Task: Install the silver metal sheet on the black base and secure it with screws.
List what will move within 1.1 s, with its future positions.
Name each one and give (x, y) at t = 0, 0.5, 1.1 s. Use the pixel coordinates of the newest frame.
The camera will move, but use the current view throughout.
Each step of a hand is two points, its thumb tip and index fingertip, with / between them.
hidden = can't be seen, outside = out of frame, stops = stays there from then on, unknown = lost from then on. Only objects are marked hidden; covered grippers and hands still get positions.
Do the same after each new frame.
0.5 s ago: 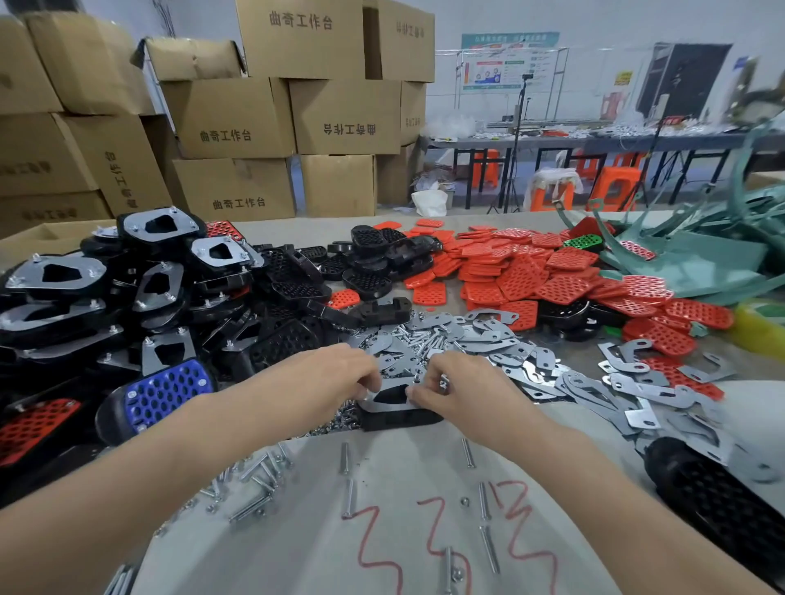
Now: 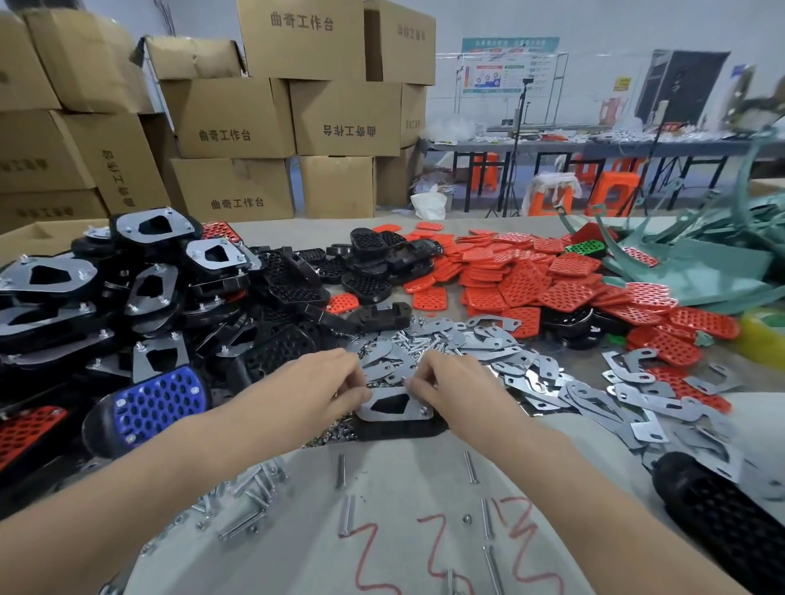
left hand: (374, 392)/(362, 397) (355, 392)/(368, 397) (380, 386)/(347, 408)
right hand: (409, 377)/(420, 390) (416, 373)/(423, 379) (439, 374)/(428, 379)

